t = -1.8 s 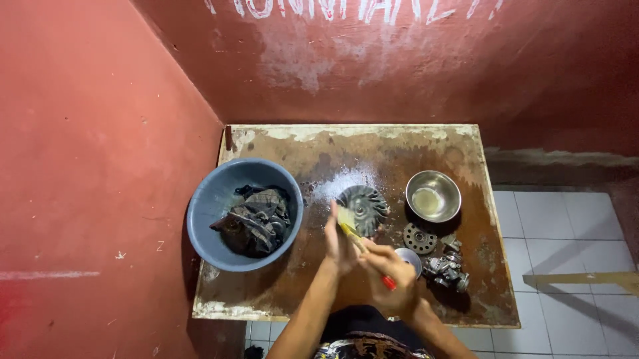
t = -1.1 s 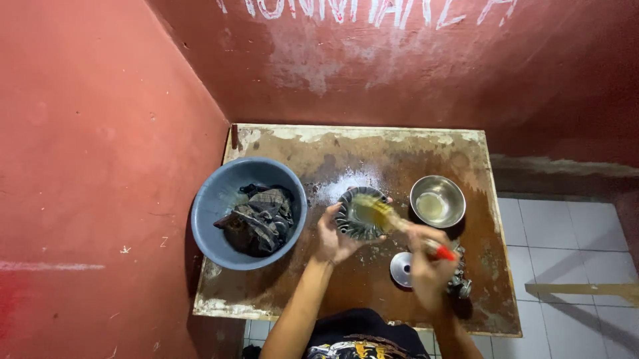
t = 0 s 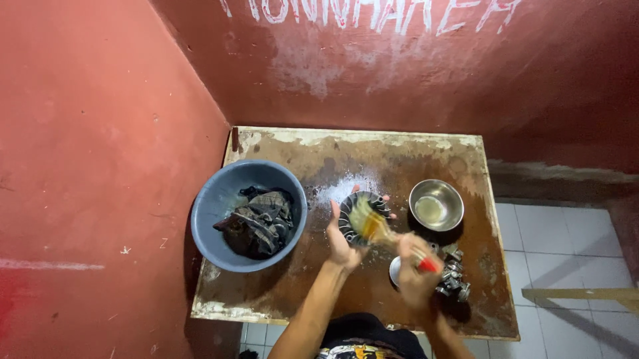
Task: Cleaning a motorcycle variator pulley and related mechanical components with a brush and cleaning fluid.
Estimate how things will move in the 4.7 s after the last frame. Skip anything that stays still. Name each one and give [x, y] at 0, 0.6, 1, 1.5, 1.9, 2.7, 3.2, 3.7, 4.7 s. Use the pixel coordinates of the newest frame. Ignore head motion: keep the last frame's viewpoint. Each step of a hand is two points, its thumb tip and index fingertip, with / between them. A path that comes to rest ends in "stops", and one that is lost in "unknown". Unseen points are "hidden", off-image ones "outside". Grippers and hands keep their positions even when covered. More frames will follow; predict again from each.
finned metal variator pulley: [363, 218] [361, 220] [362, 221] [364, 224] [366, 223] [368, 228] [369, 222] [374, 227] [362, 215]
paintbrush with red-tipped handle: [390, 237] [395, 232] [383, 247] [404, 222] [391, 228] [407, 229] [395, 242] [396, 225] [384, 242]
left hand: [329, 201]/[361, 183] [326, 201]/[359, 183] [326, 203]/[360, 186] [329, 200]/[366, 189] [335, 200]/[370, 192] [341, 200]/[375, 195] [340, 194]/[374, 188] [349, 193]/[386, 196] [335, 203]/[354, 182]
right hand: [412, 239]/[407, 234] [409, 241]/[405, 235] [402, 245]/[397, 242] [412, 242]/[404, 238] [409, 240]/[402, 239] [419, 236]/[406, 234] [417, 238]/[406, 235] [414, 240]/[405, 236] [411, 253]/[402, 254]

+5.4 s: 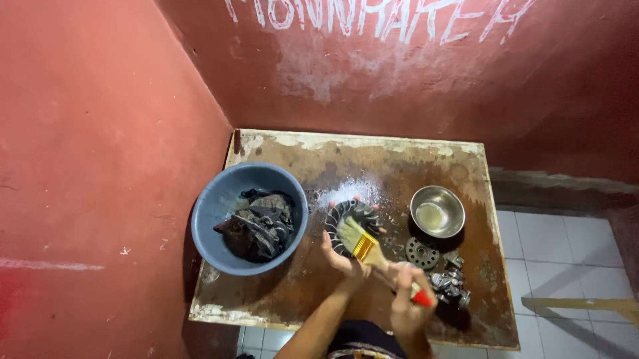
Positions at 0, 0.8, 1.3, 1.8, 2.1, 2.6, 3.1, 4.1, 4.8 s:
finned metal variator pulley: [352, 227] [354, 222] [357, 223] [359, 219] [362, 217] [365, 221] [362, 219] [361, 218] [365, 225]
paintbrush with red-tipped handle: [382, 263] [409, 234] [400, 245] [392, 244] [395, 242] [416, 227] [390, 248] [392, 242] [402, 232]
left hand: [323, 234]/[337, 204] [327, 231]/[333, 195] [331, 231]/[339, 194] [334, 226]/[345, 191] [336, 219]/[349, 185] [335, 214]/[352, 187] [332, 210]/[357, 185] [342, 188]/[377, 190] [345, 187]/[383, 194]
right hand: [418, 263]/[405, 264] [427, 251]/[413, 252] [422, 256]/[410, 257] [424, 253]/[413, 251] [427, 251]/[415, 250] [430, 245]/[417, 244] [421, 244]/[409, 244] [415, 243]/[404, 244] [412, 246]/[403, 247]

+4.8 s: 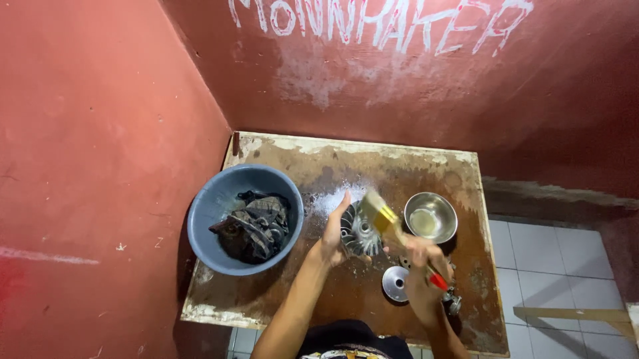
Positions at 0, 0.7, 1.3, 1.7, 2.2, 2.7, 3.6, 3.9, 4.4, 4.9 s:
paintbrush with red-tipped handle: [400, 236] [390, 235] [403, 237] [392, 236] [403, 246] [392, 254] [390, 258] [385, 249] [404, 235] [387, 257]
right hand: [410, 251]/[401, 252] [409, 247]/[394, 247] [416, 247]/[403, 246] [413, 245]/[405, 254] [414, 251]/[403, 253] [423, 245]/[411, 247] [430, 272]/[411, 267] [402, 261]/[390, 261] [417, 252]/[407, 253] [405, 255]/[395, 255]

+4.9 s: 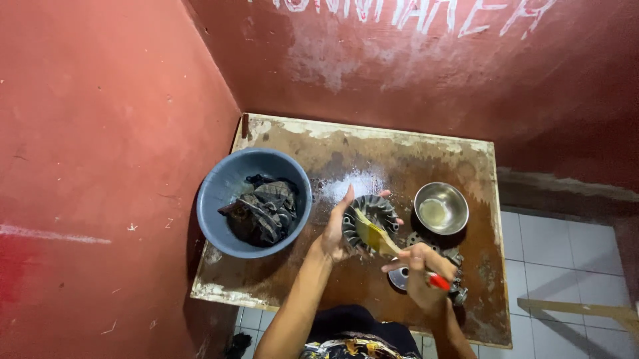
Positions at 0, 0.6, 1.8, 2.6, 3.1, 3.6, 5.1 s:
paintbrush with red-tipped handle: [397, 251] [401, 248] [392, 241] [422, 239] [399, 253] [404, 235] [418, 246]
left hand: [348, 186]/[391, 192] [357, 183]/[397, 187] [359, 186]/[398, 187] [357, 183]/[397, 188] [353, 183]/[386, 178] [336, 189]/[380, 180] [347, 193]/[384, 192]
right hand: [416, 250]/[406, 250] [422, 247]/[412, 251] [414, 254]/[405, 252] [442, 270]/[432, 263] [422, 254]/[411, 256] [428, 251]/[416, 253] [432, 256]/[416, 261]

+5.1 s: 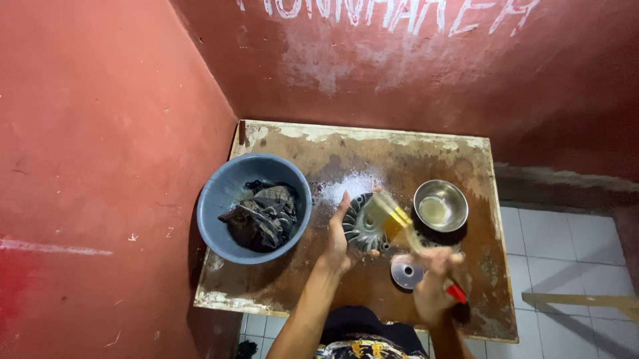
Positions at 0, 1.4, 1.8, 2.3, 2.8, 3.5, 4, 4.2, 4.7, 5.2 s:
finned metal variator pulley: [368, 221] [383, 229] [380, 216] [378, 219] [369, 220] [372, 224] [372, 217] [372, 212] [375, 222] [375, 225]
paintbrush with red-tipped handle: [414, 244] [418, 234] [400, 246] [417, 246] [404, 262] [413, 255] [397, 247] [394, 244] [412, 252] [403, 233]
left hand: [343, 195]/[380, 192] [356, 190]/[401, 205] [352, 179]/[398, 187] [353, 181]/[398, 189] [350, 183]/[391, 191] [356, 190]/[399, 203] [347, 188]/[394, 191] [354, 192]/[388, 182] [352, 192]/[393, 192] [343, 192]/[398, 195]
right hand: [428, 254]/[414, 259] [435, 254]/[423, 248] [434, 264]/[418, 258] [437, 263]/[424, 259] [427, 264]/[417, 263] [432, 273]/[424, 267] [419, 258]/[410, 257] [412, 260]/[405, 261] [436, 259]/[421, 257] [434, 244]/[417, 244]

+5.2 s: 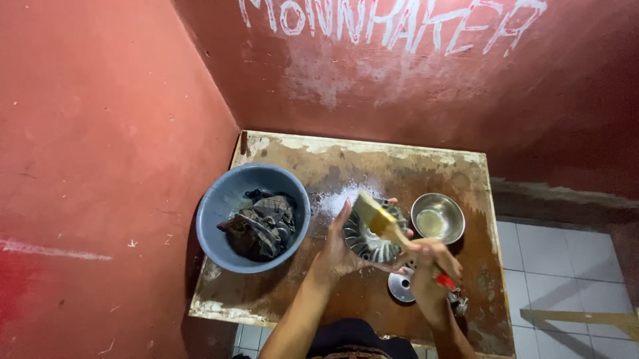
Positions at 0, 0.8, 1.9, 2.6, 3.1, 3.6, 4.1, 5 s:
finned metal variator pulley: [374, 232] [369, 224] [378, 233] [374, 227] [373, 223] [363, 210] stops
paintbrush with red-tipped handle: [402, 240] [410, 252] [392, 247] [397, 251] [419, 234] [389, 258] [389, 255] [389, 246]
left hand: [343, 199]/[397, 202] [347, 195]/[390, 201] [354, 197]/[399, 214] [348, 190]/[392, 194] [354, 193]/[394, 199] [342, 200]/[364, 175] [335, 202]/[362, 178] [338, 203]/[360, 180]
right hand: [433, 252]/[416, 251] [433, 266]/[420, 261] [415, 262]/[407, 262] [423, 262]/[412, 260] [425, 269]/[414, 257] [410, 260]/[401, 262] [423, 275]/[401, 269] [409, 261]/[400, 257]

